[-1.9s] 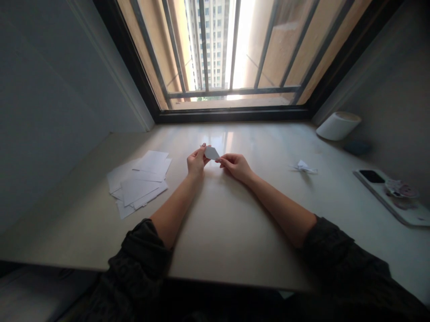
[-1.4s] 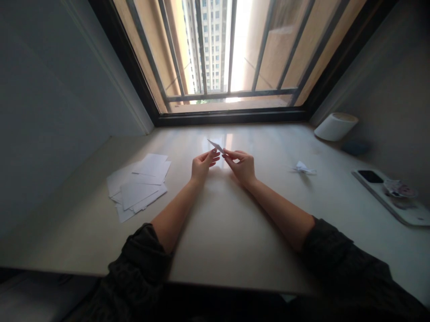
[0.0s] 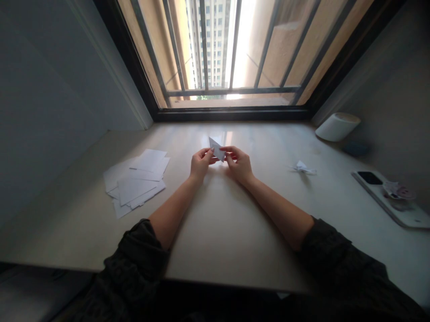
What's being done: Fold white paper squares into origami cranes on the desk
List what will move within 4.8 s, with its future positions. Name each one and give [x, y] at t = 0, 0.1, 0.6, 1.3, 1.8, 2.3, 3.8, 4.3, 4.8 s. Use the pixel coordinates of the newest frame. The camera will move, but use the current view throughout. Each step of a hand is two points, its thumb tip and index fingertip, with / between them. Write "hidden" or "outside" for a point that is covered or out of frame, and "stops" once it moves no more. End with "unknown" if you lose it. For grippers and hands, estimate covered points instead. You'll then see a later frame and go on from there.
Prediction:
left hand: [216, 148]/[217, 150] [215, 148]/[216, 150] [214, 149]/[215, 151] [212, 148]/[213, 150] [215, 147]/[216, 146] [218, 150]/[213, 144] [221, 153]/[223, 150] [224, 153]/[224, 149] [225, 154]/[226, 150]

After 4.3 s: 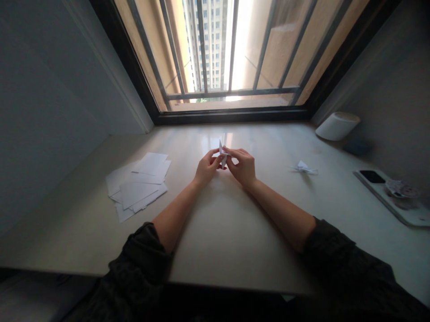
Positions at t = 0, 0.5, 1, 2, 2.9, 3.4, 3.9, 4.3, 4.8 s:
left hand: [225, 155]/[225, 151] [226, 156]/[227, 152] [228, 159]/[229, 156] [217, 153]/[219, 149] [216, 155]/[216, 146] [219, 155]/[219, 149] [219, 155]/[220, 151] [219, 156]/[217, 143] [219, 153]/[217, 144]

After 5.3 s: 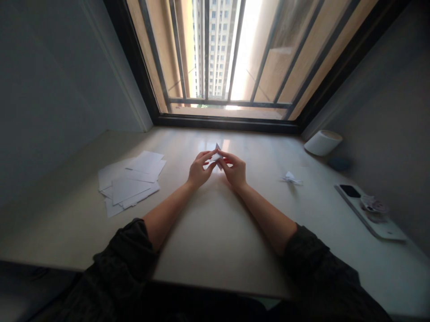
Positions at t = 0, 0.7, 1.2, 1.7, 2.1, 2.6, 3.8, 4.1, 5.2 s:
left hand: [217, 163]/[218, 150] [216, 161]/[217, 155] [218, 162]/[217, 155] [218, 161]/[218, 163] [218, 162]/[219, 161] [217, 161]/[218, 159] [215, 159]/[214, 156] [216, 160]/[212, 148] [213, 157]/[210, 153]

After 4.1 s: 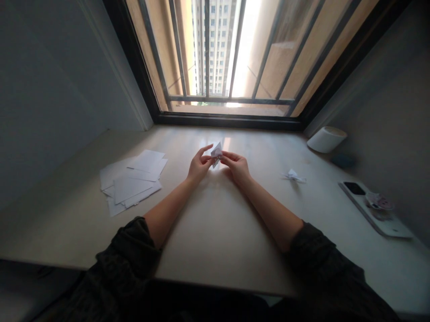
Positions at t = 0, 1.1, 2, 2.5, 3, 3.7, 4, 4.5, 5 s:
partly folded white origami paper: [216, 154] [216, 157] [218, 159] [218, 159] [215, 158] [213, 159] [213, 159] [210, 160] [214, 157]
left hand: [218, 158]/[213, 146] [214, 155]/[211, 151] [215, 154]/[217, 157] [218, 156]/[217, 157] [214, 154]/[214, 155] [217, 156]/[216, 159] [212, 151]/[215, 155] [201, 147]/[208, 149] [208, 150]/[206, 148]
right hand: [220, 156]/[220, 153] [220, 157]/[222, 156] [219, 156]/[219, 153] [220, 157]/[219, 154] [215, 161]/[215, 162] [214, 162]/[213, 163] [214, 163]/[213, 164] [212, 165]/[212, 165] [218, 157]/[217, 153]

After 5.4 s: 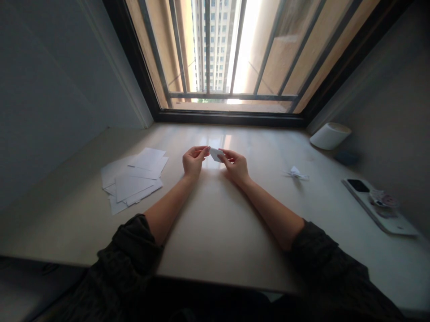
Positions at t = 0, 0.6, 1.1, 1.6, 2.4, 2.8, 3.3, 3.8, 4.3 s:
left hand: [210, 147]/[207, 148] [212, 150]/[206, 150] [210, 147]/[210, 149] [207, 145]/[207, 146] [207, 145]/[212, 151] [206, 145]/[211, 150] [201, 143]/[210, 150] [211, 148]/[213, 152] [216, 152]/[216, 151]
right hand: [219, 155]/[219, 150] [219, 155]/[218, 151] [219, 156]/[217, 151] [217, 157]/[216, 152] [213, 162]/[215, 152] [212, 162]/[214, 154] [212, 163]/[213, 155] [215, 160]/[216, 152] [216, 158]/[218, 151]

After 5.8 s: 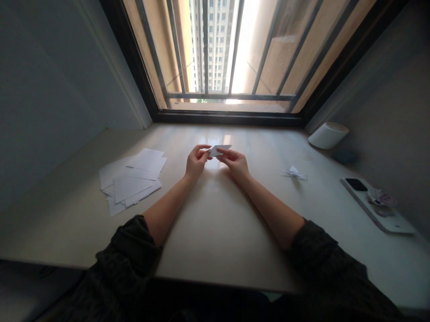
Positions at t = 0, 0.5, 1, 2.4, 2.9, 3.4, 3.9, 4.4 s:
left hand: [212, 151]/[211, 148] [215, 154]/[215, 148] [216, 155]/[216, 151] [219, 157]/[218, 155] [216, 154]/[216, 153] stops

